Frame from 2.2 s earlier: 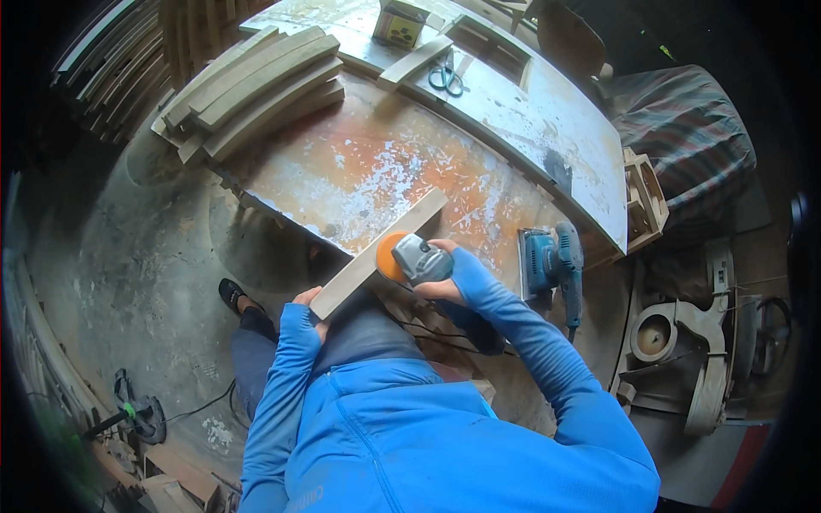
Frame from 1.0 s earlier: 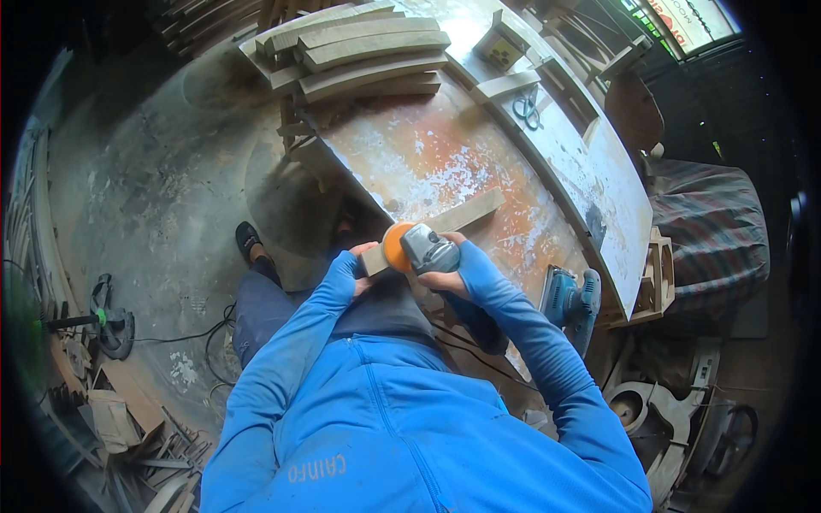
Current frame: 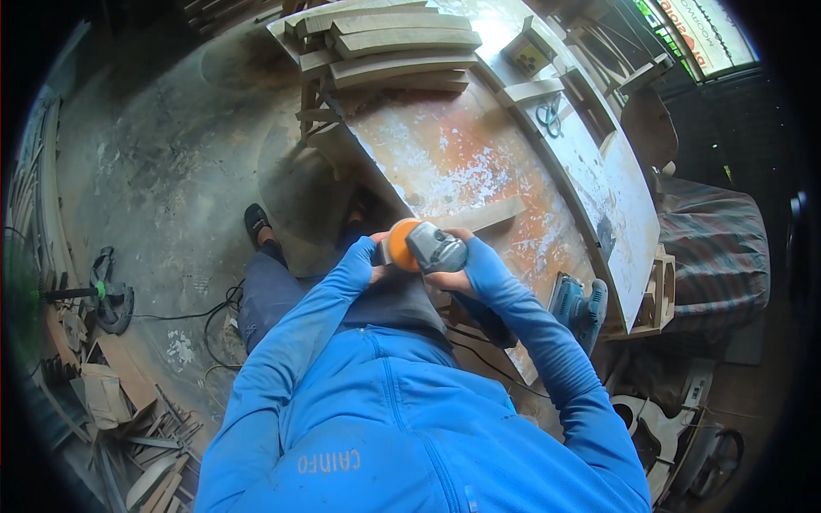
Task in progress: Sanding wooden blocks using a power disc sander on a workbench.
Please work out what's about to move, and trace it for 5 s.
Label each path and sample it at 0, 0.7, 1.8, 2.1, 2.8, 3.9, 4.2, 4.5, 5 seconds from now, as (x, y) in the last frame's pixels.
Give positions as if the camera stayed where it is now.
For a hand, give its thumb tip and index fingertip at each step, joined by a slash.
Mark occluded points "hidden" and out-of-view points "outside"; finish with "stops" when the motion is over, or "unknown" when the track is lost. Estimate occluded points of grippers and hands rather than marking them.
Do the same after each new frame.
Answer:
teal disc sander with orange pad: (452, 269) (443, 272) (464, 276) (546, 263) (463, 270) (455, 274) (491, 265) (548, 261) (518, 300)
curved wooden block: (454, 228) (451, 229) (439, 239) (442, 236) (442, 236) (447, 234) (436, 237) (445, 235) (444, 249)
left hand: (399, 267)/(398, 238) (401, 268)/(399, 239) (378, 278)/(381, 247) (379, 273)/(381, 245) (382, 274)/(384, 245) (389, 273)/(391, 242) (373, 273)/(378, 244) (381, 277)/(384, 238) (393, 274)/(380, 225)
right hand: (429, 284)/(444, 235) (424, 283)/(441, 237) (446, 282)/(463, 240) (535, 234)/(540, 230) (442, 276)/(458, 236) (439, 279)/(452, 237) (468, 257)/(480, 233) (546, 226)/(546, 226) (525, 286)/(519, 274)

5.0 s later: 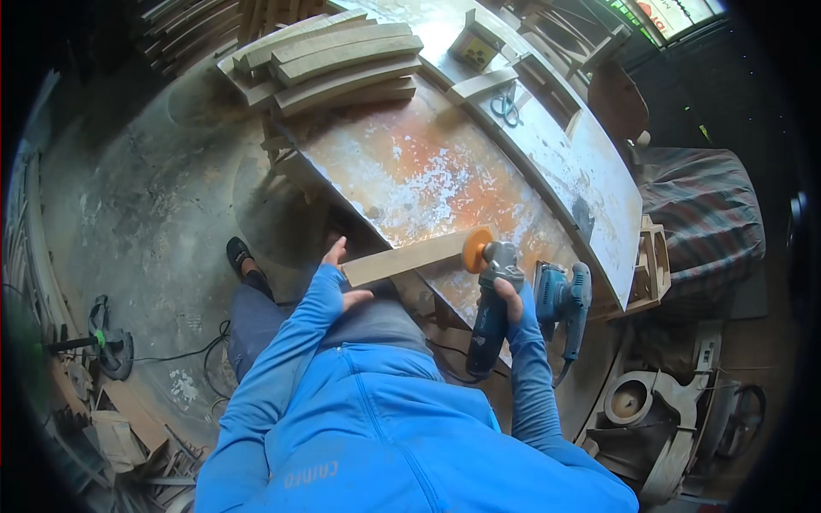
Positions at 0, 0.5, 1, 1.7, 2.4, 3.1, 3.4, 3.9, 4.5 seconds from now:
teal disc sander with orange pad: (494, 298) (431, 292) (427, 296) (512, 279) (517, 279) (409, 290) (422, 292) (478, 283) (419, 291)
left hand: (366, 288)/(347, 242) (370, 292)/(365, 262) (372, 290)/(367, 265) (361, 294)/(356, 267) (356, 290)/(353, 262) (366, 292)/(362, 268) stops
right hand: (498, 282)/(493, 270) (409, 301)/(429, 256) (405, 308)/(426, 261) (494, 256)/(505, 245) (502, 250)/(511, 245) (386, 304)/(399, 255) (400, 303)/(418, 256) (458, 270)/(471, 247) (396, 303)/(413, 255)

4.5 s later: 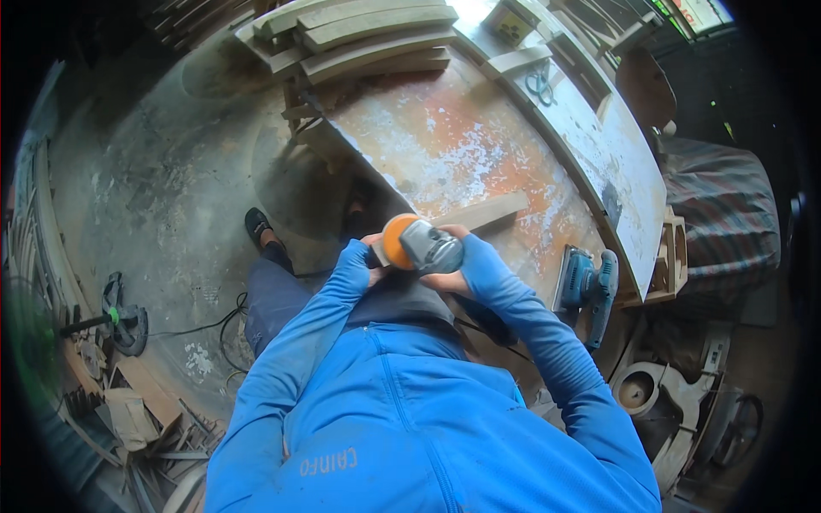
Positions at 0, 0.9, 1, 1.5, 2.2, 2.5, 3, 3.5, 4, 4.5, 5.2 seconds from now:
teal disc sander with orange pad: (449, 269) (499, 260) (481, 257) (545, 248) (549, 254) (481, 264) (540, 254) (467, 260) (445, 269) (444, 273) (538, 249)
curved wooden block: (449, 226) (439, 230) (439, 230) (440, 228) (439, 228) (437, 227) (439, 226) (442, 224) (443, 223) (432, 224) (421, 228)
left hand: (394, 267)/(391, 240) (378, 271)/(377, 242) (376, 274)/(374, 243) (378, 270)/(376, 241) (379, 271)/(375, 242) (379, 274)/(375, 244) (381, 270)/(377, 239) (386, 269)/(384, 239) (390, 268)/(386, 241) (384, 269)/(381, 241) (360, 269)/(356, 240)
right hand: (427, 282)/(443, 231) (479, 264)/(495, 224) (465, 267)/(477, 226) (540, 218)/(543, 213) (536, 226)/(542, 219) (458, 271)/(475, 230) (531, 229)/(537, 219) (445, 270)/(463, 224) (426, 286)/(438, 233) (422, 290)/(434, 239) (537, 221)/(537, 216)

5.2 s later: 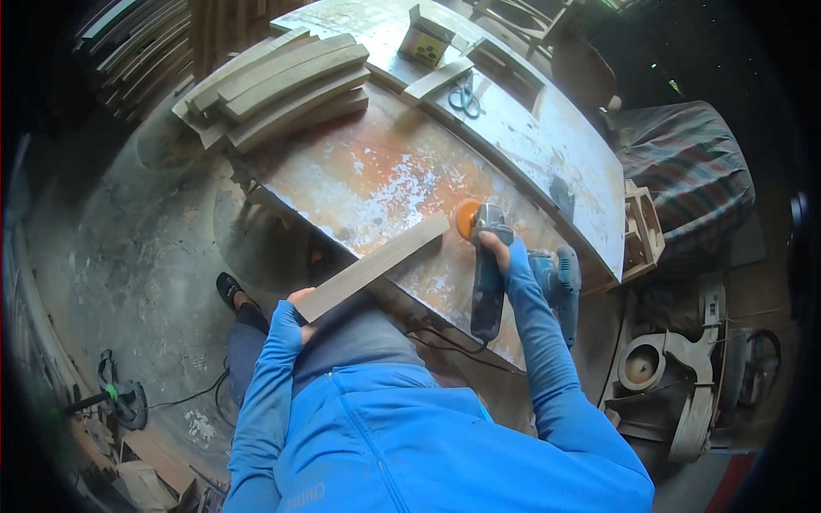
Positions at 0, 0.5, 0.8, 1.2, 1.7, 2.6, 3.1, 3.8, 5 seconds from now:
teal disc sander with orange pad: (489, 263) (458, 260) (482, 261) (456, 310) (472, 318) (463, 310) (457, 304) (456, 302) (335, 244)
curved wooden block: (372, 267) (362, 270) (363, 266) (364, 252) (381, 243) (383, 253) (402, 199) (466, 86) (466, 86)
left hand: (322, 317)/(313, 291) (311, 327)/(305, 298) (312, 329)/(300, 301) (316, 311)/(293, 280) (343, 285)/(326, 257) (350, 332)/(328, 284) (354, 254)/(349, 243) (318, 179)/(304, 144) (370, 304)/(366, 291)
right hand: (481, 236)/(482, 230) (435, 249)/(448, 228) (500, 227)/(483, 224) (504, 271)/(467, 262) (521, 293)/(486, 277) (509, 287)/(471, 280) (493, 286)/(460, 279) (493, 283)/(456, 278) (453, 116)/(459, 106)

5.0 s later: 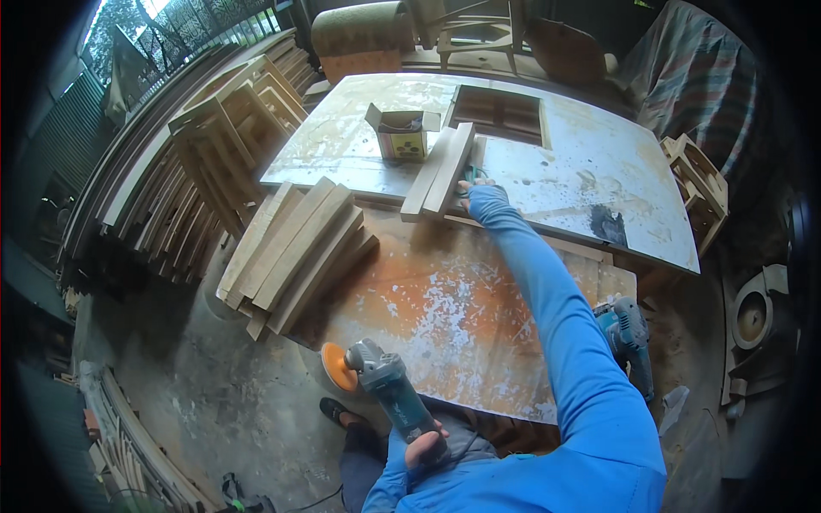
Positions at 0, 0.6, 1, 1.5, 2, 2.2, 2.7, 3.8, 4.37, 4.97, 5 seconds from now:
teal disc sander with orange pad: (391, 391) (412, 392) (419, 390) (417, 385) (465, 370) (512, 371) (526, 394) (473, 422) (529, 389) (573, 357) (573, 358)
curved wooden block: (316, 267) (316, 267) (316, 267) (316, 267) (316, 267) (315, 267) (332, 287) (466, 376) (461, 382) (469, 377) (468, 378)
teal-handled scissors: (473, 178) (518, 204) (497, 189) (570, 213) stops
left hand: (434, 435)/(432, 419) (443, 440)/(439, 423) (448, 439)/(444, 420) (448, 432)/(443, 414) (435, 399)/(424, 377) (296, 325)/(268, 316) (324, 342)/(306, 340) (438, 420)/(420, 400) (437, 422)/(421, 402) stops
right hand: (464, 202)/(466, 186) (528, 231)/(527, 227) (505, 203)/(507, 203) (482, 272)/(487, 243) (481, 340)/(451, 341) (550, 334)/(509, 331) (549, 369)/(522, 362) (448, 437)/(459, 387) (499, 382)/(510, 349) (556, 332)/(559, 325) (562, 332)/(563, 325)

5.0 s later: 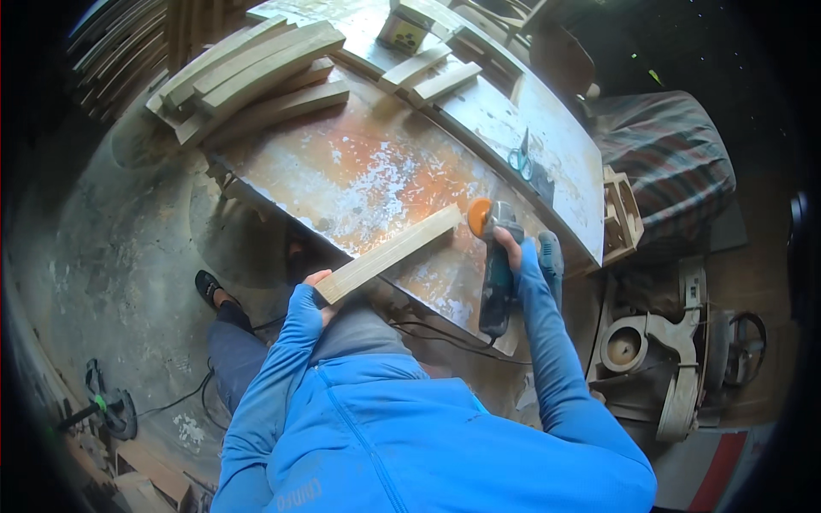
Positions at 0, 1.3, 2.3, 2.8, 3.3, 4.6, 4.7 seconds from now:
teal disc sander with orange pad: (498, 262) (417, 286) (426, 280) (426, 273) (423, 284) (394, 290) (384, 295)
left hand: (341, 302)/(327, 273) (338, 293)/(330, 270) (333, 295)/(325, 272) (326, 299)/(321, 276) (322, 304)/(317, 278) (336, 297)/(325, 273) (333, 298)/(323, 274)
right hand: (497, 231)/(494, 230) (390, 293)/(403, 248) (402, 276)/(417, 238) (402, 275)/(416, 240) (399, 292)/(413, 250) (368, 306)/(375, 255) (362, 313)/(366, 262)

